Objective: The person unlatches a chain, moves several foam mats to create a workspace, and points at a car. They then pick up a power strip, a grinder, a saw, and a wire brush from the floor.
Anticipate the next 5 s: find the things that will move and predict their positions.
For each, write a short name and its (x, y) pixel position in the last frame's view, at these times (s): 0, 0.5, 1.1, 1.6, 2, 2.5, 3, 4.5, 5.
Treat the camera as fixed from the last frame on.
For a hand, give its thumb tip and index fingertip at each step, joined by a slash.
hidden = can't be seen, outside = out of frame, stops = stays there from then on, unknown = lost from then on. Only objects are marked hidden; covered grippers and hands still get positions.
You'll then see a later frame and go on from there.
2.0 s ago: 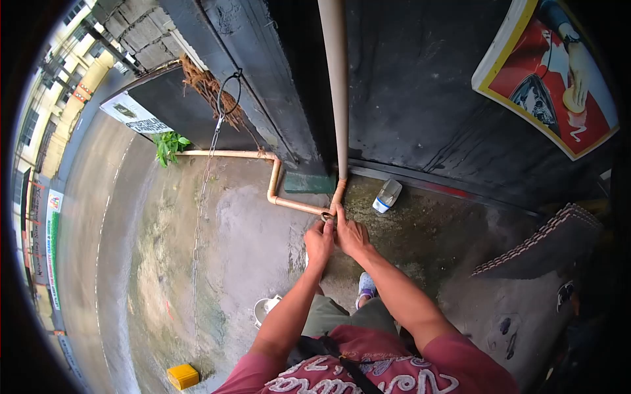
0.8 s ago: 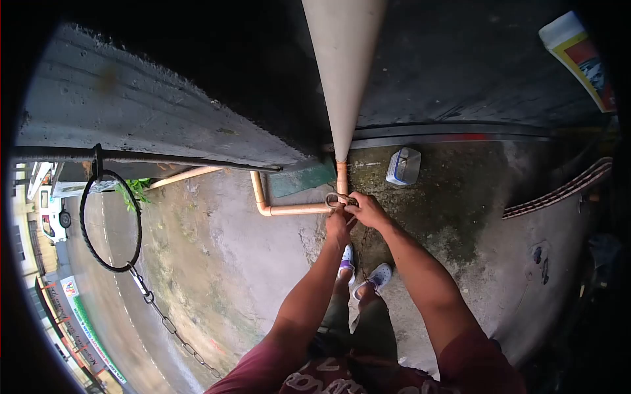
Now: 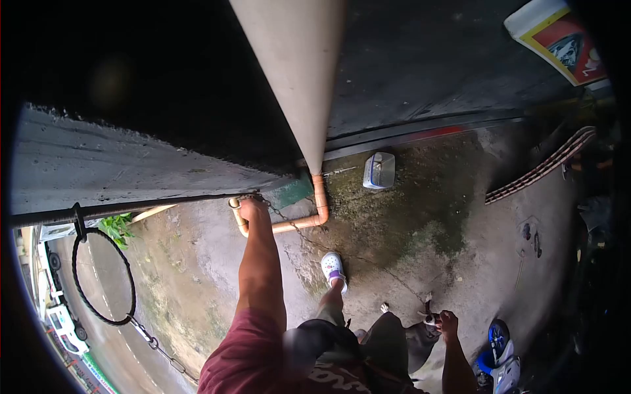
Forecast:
metal dog chain with ring: (286, 220) (314, 208) hidden hidden hidden hidden hidden hidden hidden
black and pink interlocking foam mat: (549, 172) (549, 172) (549, 172) (549, 172) (549, 172) (559, 155) (553, 151) (546, 248) (535, 278)
left hand: (255, 196)/(253, 201) (266, 195)/(259, 190) (293, 277)/(289, 267) (391, 235)/(388, 230) (515, 194)/(510, 184) (581, 171)/(579, 164) (585, 144)/(588, 129) (583, 288)/(583, 287) (569, 314)/(568, 319)
right hand: (440, 311)/(440, 309) (428, 315)/(430, 309) (496, 331)/(501, 323) (561, 288)/(565, 283) (576, 306)/(577, 304) (574, 313)/(572, 313) (589, 280)/(588, 280) (598, 220)/(598, 212) (585, 258)/(585, 251)

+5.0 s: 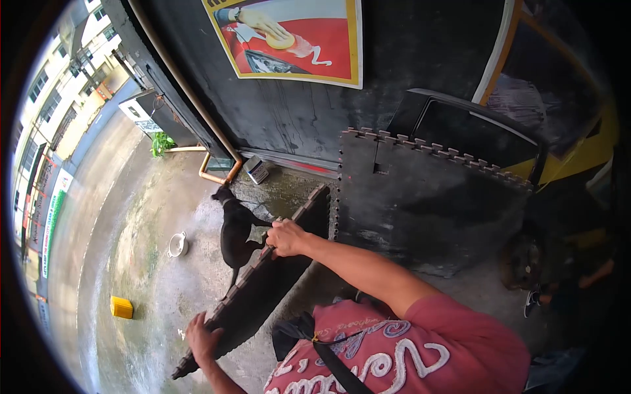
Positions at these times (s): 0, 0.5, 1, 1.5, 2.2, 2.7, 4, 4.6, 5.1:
black and pink interlocking foam mat: (264, 284) (263, 252) (263, 193) (268, 166) (264, 165) (269, 167) (258, 196) (251, 213) (262, 184)
black and pink interlocking foam mat with hole: (426, 207) (426, 207) (417, 191) (413, 190) (410, 197) (357, 203) (301, 247) (263, 278) (239, 265)
left hand: (221, 329)/(204, 312) (224, 266)/(213, 269) (229, 184)/(218, 186) (232, 159)/(225, 155) (234, 151)/(227, 150) (232, 160)/(231, 151) (216, 208)/(208, 198) (215, 219)/(215, 217) (211, 214)/(208, 207)
right hand: (273, 257)/(277, 245) (310, 170)/(308, 149) (415, 156)/(420, 136) (413, 160)/(416, 142) (397, 166)/(400, 159) (312, 178)/(312, 174) (319, 255)/(317, 246) (228, 280)/(228, 279) (207, 292)/(199, 285)

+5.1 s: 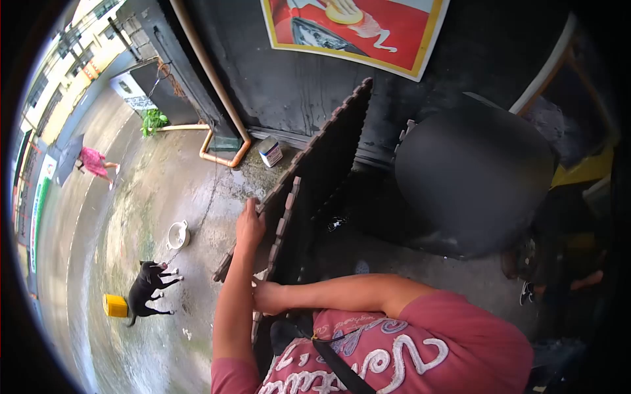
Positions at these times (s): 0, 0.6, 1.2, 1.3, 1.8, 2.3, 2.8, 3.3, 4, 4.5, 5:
black and pink interlocking foam mat: (315, 172) (334, 187) (305, 216) (286, 236) (272, 279) (297, 267) (345, 225) (411, 177) (389, 184) (367, 207) (348, 199)
black and pink interlocking foam mat with hole: (281, 266) (303, 257) (280, 303) (275, 314) (287, 342) (289, 344) (315, 321) (377, 271) (346, 274) (326, 309) (316, 311)
left hand: (266, 212)/(260, 203) (307, 263)/(282, 248) (258, 308)/(237, 294) (264, 318)/(239, 305) (303, 361)/(289, 353) (273, 379)/(264, 375) (297, 350)/(272, 338) (340, 308)/(316, 286) (316, 302)/(293, 297) (326, 309)/(311, 305) (321, 308)/(309, 305)
right hand: (266, 309)/(251, 301) (331, 223)/(344, 191) (314, 213)/(321, 199) (314, 212)/(319, 200) (343, 204)/(339, 182) (362, 191)/(359, 185) (367, 201)/(357, 196) (403, 240)/(405, 227) (431, 287)/(432, 285) (405, 149)/(395, 133) (397, 134)/(394, 131)

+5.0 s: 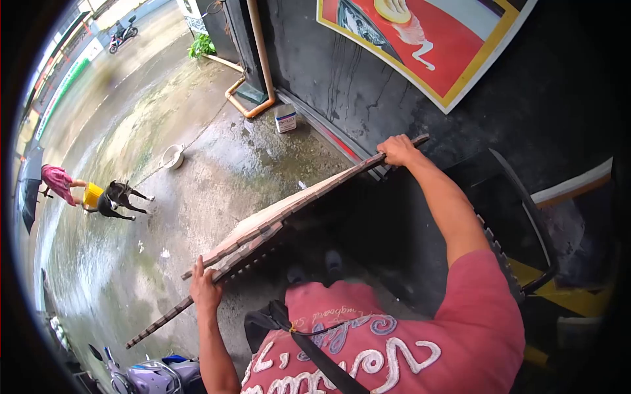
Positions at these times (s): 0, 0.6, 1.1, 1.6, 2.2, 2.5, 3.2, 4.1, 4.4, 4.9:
black and pink interlocking foam mat: (311, 197) (305, 192) (280, 183) (248, 189) (298, 175) (294, 179) (292, 181) (286, 163) (283, 170) (283, 173)
black and pink interlocking foam mat with hole: (217, 281) (212, 283) (216, 287) (223, 294) (203, 285) (202, 287) (204, 292) (157, 280) (164, 266) (164, 283)
left hand: (222, 281)/(214, 272) (230, 274)/(213, 266) (216, 273)/(203, 277) (205, 310)/(181, 298) (168, 322)/(160, 323) (176, 328)/(162, 325) (187, 315)/(171, 307) (143, 267)/(136, 258) (155, 251)/(149, 246) (169, 213)/(157, 213)
right hand: (389, 157)/(387, 152) (398, 154)/(387, 130) (365, 163)/(366, 138) (284, 190)/(275, 164) (274, 164)/(283, 155) (277, 163)/(282, 148) (281, 172)/(273, 156) (243, 142)/(239, 131) (234, 153)/(229, 143) (200, 188)/(195, 175)

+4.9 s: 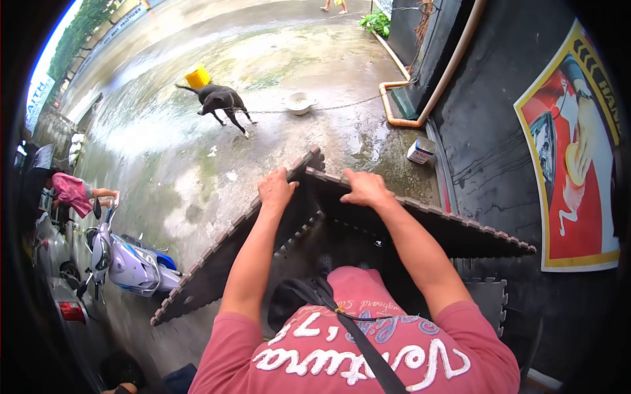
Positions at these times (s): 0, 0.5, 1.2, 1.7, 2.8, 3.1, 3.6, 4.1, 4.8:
black and pink interlocking foam mat: (414, 225) (418, 212) (410, 218) (408, 217) (410, 223) (411, 226) (406, 227) (405, 223) (400, 215)
black and pink interlocking foam mat with hole: (242, 241) (274, 231) (262, 229) (274, 223) (272, 221) (272, 226) (261, 235) (286, 235) (278, 224)
left hand: (296, 183)/(282, 173) (308, 174)/(311, 156) (302, 171)/(312, 158) (303, 171)/(314, 157) (296, 176)/(292, 168) (296, 178)/(292, 167) (307, 188)/(301, 177) (319, 199)/(308, 174) (290, 183)/(282, 175)
right hand: (350, 192)/(352, 174) (357, 174)/(360, 165) (357, 177)/(364, 170) (352, 174)/(358, 167) (360, 181)/(364, 174) (358, 184)/(363, 177) (356, 181)/(362, 171) (356, 185)/(365, 163) (364, 181)/(361, 172)

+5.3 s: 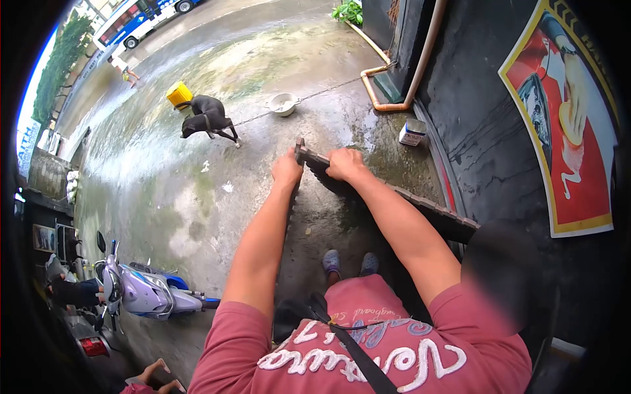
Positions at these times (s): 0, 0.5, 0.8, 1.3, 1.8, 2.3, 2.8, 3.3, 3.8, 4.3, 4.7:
black and pink interlocking foam mat: (399, 205) (408, 211) (410, 213) (409, 222) (404, 214) (360, 201) (351, 207) (350, 210) (341, 211) (352, 213) (355, 207)
black and pink interlocking foam mat with hole: (287, 227) (272, 240) (276, 231) (267, 241) (270, 243) (269, 260) (263, 274) (228, 259) (233, 266) (238, 265) (228, 261)
left hand: (297, 166)/(293, 151) (287, 174)/(290, 154) (285, 175)/(290, 155) (293, 173)/(298, 152) (292, 183)/(292, 159) (241, 329)/(218, 300) (261, 351)/(258, 341) (196, 326)/(193, 318) (232, 308)/(205, 290) (243, 261)/(243, 242) (224, 247)/(228, 231)
right hand: (334, 166)/(334, 162) (332, 164)/(333, 162) (328, 165)/(324, 158) (326, 169)/(324, 163) (323, 168)/(324, 162) (354, 177)/(349, 137) (306, 153)/(298, 150) (297, 162)/(296, 154) (290, 177)/(285, 167) (320, 192)/(313, 157) (368, 216)/(374, 185)

